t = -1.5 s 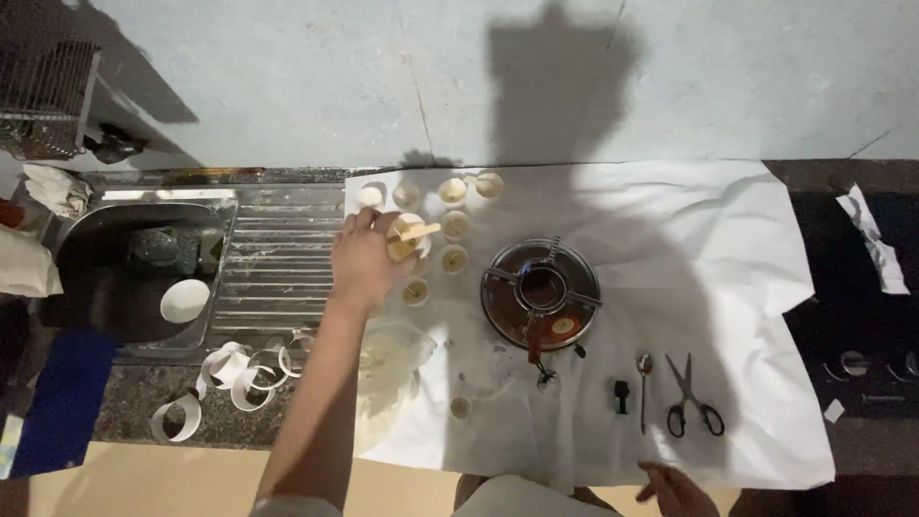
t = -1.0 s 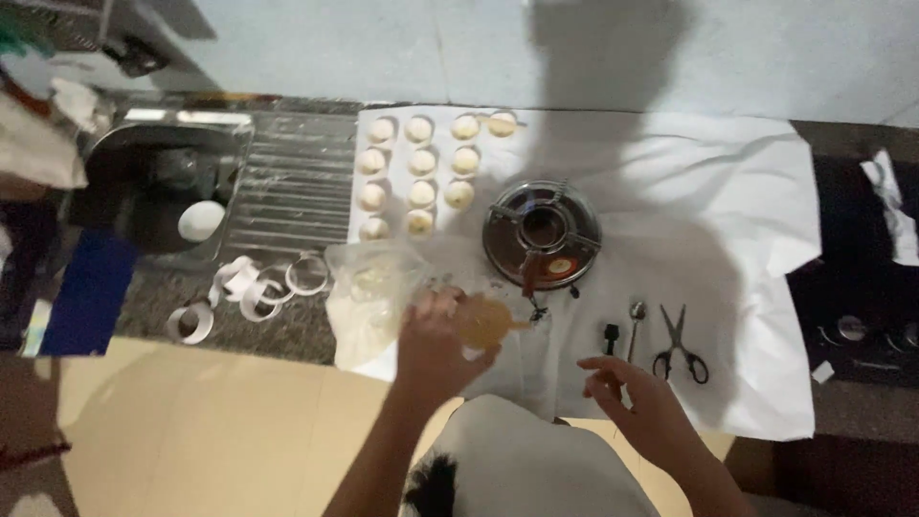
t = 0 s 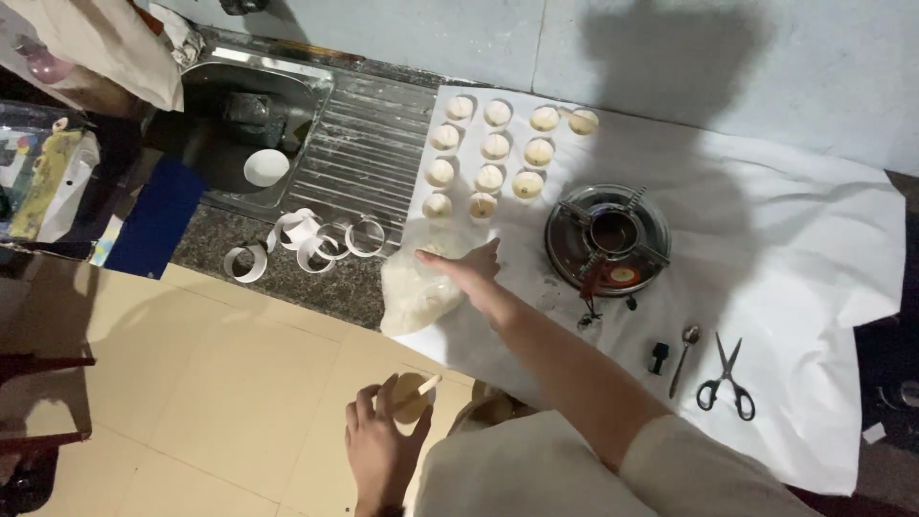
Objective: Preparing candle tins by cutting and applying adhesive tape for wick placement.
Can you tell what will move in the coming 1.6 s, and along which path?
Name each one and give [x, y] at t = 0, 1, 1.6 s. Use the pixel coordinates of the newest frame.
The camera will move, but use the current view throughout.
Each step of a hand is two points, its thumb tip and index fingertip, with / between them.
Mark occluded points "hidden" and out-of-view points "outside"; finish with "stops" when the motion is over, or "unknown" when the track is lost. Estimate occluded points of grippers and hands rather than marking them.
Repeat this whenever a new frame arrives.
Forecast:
paper cup of wax with wooden stick: [409, 396] [367, 404] [335, 405]
clear plastic bag of wax flakes: [427, 280] [409, 290] [404, 292]
left hand: [431, 409]/[397, 378] [389, 416]/[355, 390] [353, 416]/[315, 398]
right hand: [416, 257]/[470, 250] [418, 287]/[432, 263] [403, 290]/[397, 283]

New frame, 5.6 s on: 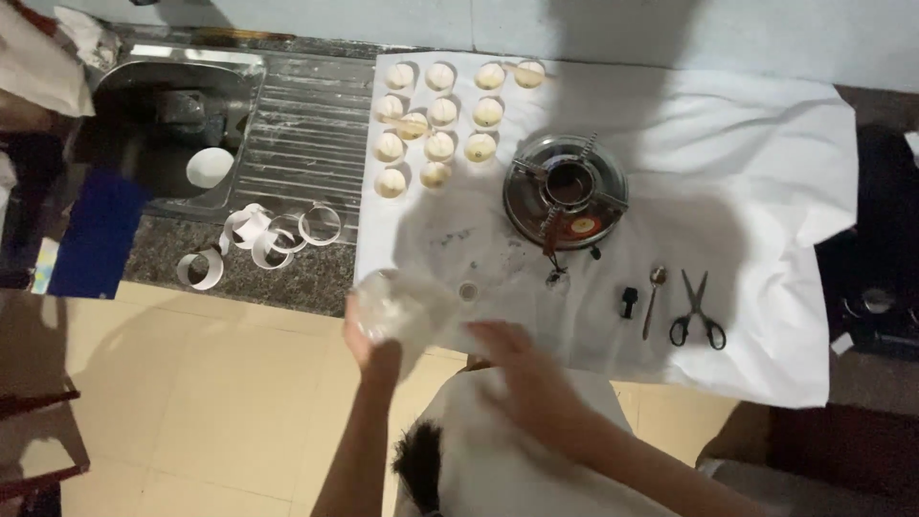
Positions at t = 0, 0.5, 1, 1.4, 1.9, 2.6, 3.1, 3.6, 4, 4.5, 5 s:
clear plastic bag of wax flakes: [402, 313] [386, 261] [394, 258] [390, 248] [391, 245] [407, 255] [419, 258] [407, 265] [406, 263] [407, 266] [397, 261]
black-handled scissors: [695, 312] [693, 312] [699, 312] [699, 319] [713, 326] [600, 348] [453, 235] [477, 247] [453, 243] [391, 240] [397, 233]
left hand: [393, 309]/[372, 287] [355, 247]/[354, 232] [390, 277]/[364, 253] [371, 263]/[358, 251] [362, 270]/[346, 240] [387, 270]/[372, 243] [409, 291]/[403, 260] [359, 226]/[357, 212] [391, 262]/[355, 248] [359, 223]/[360, 226] [366, 209]/[365, 207]
right hand: [489, 379]/[484, 337] [674, 329]/[710, 333] [680, 330]/[723, 330] [682, 341]/[713, 346] [691, 348]/[714, 343] [588, 356]/[604, 364] [433, 251]/[455, 244] [463, 272]/[481, 266] [446, 268]/[464, 259] [431, 274]/[454, 271] [428, 250]/[439, 253]

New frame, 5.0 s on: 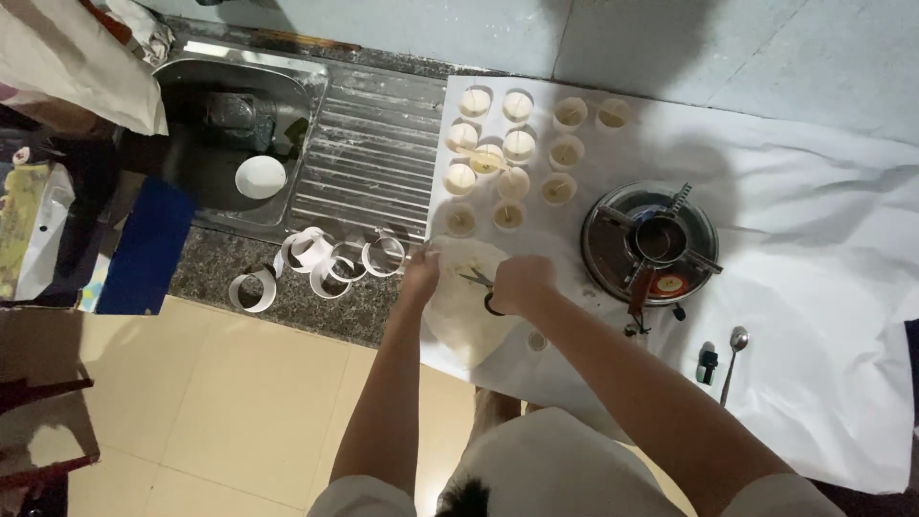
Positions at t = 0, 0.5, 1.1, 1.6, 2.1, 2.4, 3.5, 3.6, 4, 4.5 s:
clear plastic bag of wax flakes: [467, 302] [472, 304] [473, 309] [469, 298] [467, 296] [473, 300] [485, 309] [485, 309] [480, 303] [466, 295]
black-handled scissors: [488, 286] [482, 281] [473, 281] [479, 281] [491, 287] [503, 302] [693, 275] [696, 264] [685, 296] [490, 290]
left hand: [441, 245]/[434, 240] [442, 267]/[443, 251] [451, 283]/[451, 276] [434, 248]/[434, 246] [448, 238]/[439, 233] [457, 245]/[439, 231] [454, 313]/[421, 290] [453, 313]/[421, 289] [443, 292]/[414, 271] [444, 245]/[427, 231]
right hand: [505, 295]/[516, 299] [497, 289]/[507, 292] [486, 289]/[496, 295] [490, 290]/[500, 300] [503, 310]/[523, 300] [516, 330]/[539, 324] [681, 272]/[696, 298] [692, 270]/[700, 296] [679, 309]/[698, 333] [501, 307]/[522, 309]

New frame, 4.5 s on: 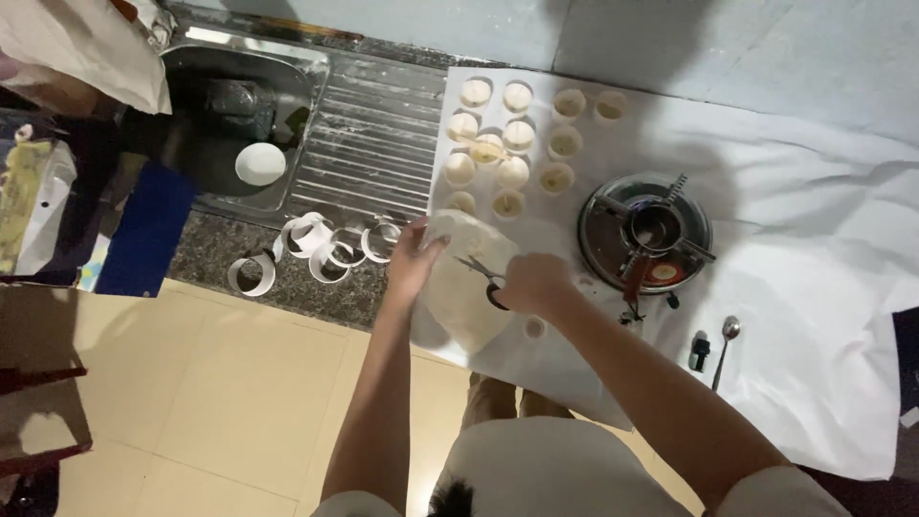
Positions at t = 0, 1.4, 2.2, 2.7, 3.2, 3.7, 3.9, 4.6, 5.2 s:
black-handled scissors: [491, 277] [483, 268] [508, 281] [670, 280] [674, 265] [685, 256] [686, 253] [652, 275] [483, 290]
left hand: [447, 232]/[429, 219] [467, 226]/[457, 232] [423, 223]/[442, 221] [341, 326]/[362, 311] [337, 396]/[361, 377] [344, 401]/[368, 382] [349, 403]/[371, 384] [366, 391]/[385, 375] [461, 296]/[470, 268]
right hand: [501, 295]/[522, 296] [501, 286]/[507, 294] [523, 302]/[540, 305] [670, 297]/[683, 303] [664, 269]/[688, 291] [701, 249]/[700, 286] [706, 253]/[701, 288] [667, 281]/[691, 313] [490, 302]/[511, 305]

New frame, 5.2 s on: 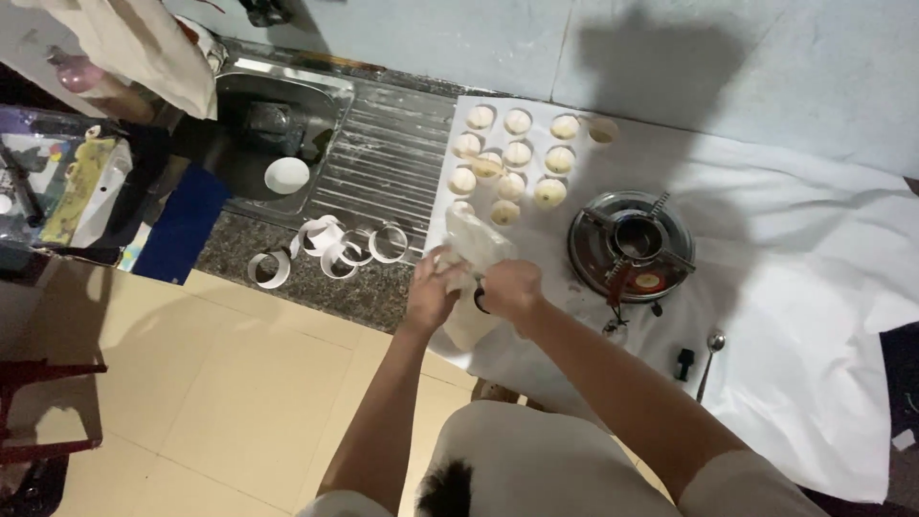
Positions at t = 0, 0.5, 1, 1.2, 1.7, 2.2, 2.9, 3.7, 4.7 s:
black-handled scissors: [478, 286] [483, 302] [506, 308] [522, 306] [622, 340] [778, 375] [783, 379] [781, 388] [781, 388]
left hand: [457, 289]/[466, 263] [471, 284]/[476, 279] [461, 274]/[468, 274] [442, 279]/[453, 263] [480, 329]/[476, 304] [494, 404]/[499, 367] [539, 376]/[540, 357] [535, 340]/[524, 319] [591, 314]/[578, 311]
right hand: [484, 297]/[503, 301] [465, 303]/[508, 296] [523, 318]/[543, 337] [542, 303]/[554, 340] [587, 353]/[584, 381] [739, 420]/[745, 418] [754, 402]/[756, 419] [683, 429]/[691, 428] [701, 394]/[702, 406]

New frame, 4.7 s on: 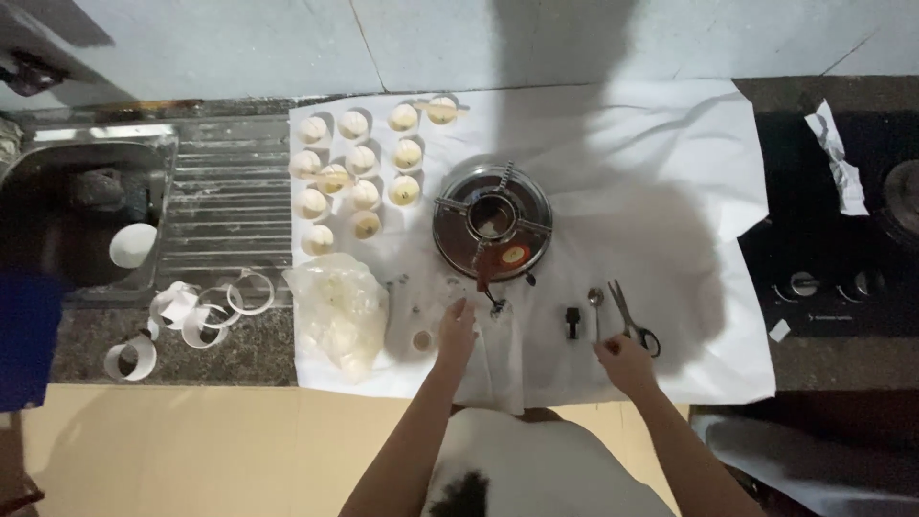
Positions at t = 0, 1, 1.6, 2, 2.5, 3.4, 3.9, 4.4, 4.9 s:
metal spoon: [596, 316] [513, 223] [505, 224] [505, 223] [512, 220] [506, 221] stops
left hand: [473, 307]/[466, 304] [486, 285]/[494, 296] stops
right hand: [598, 348]/[603, 358] [527, 232]/[534, 234] [521, 228]/[528, 229] stops

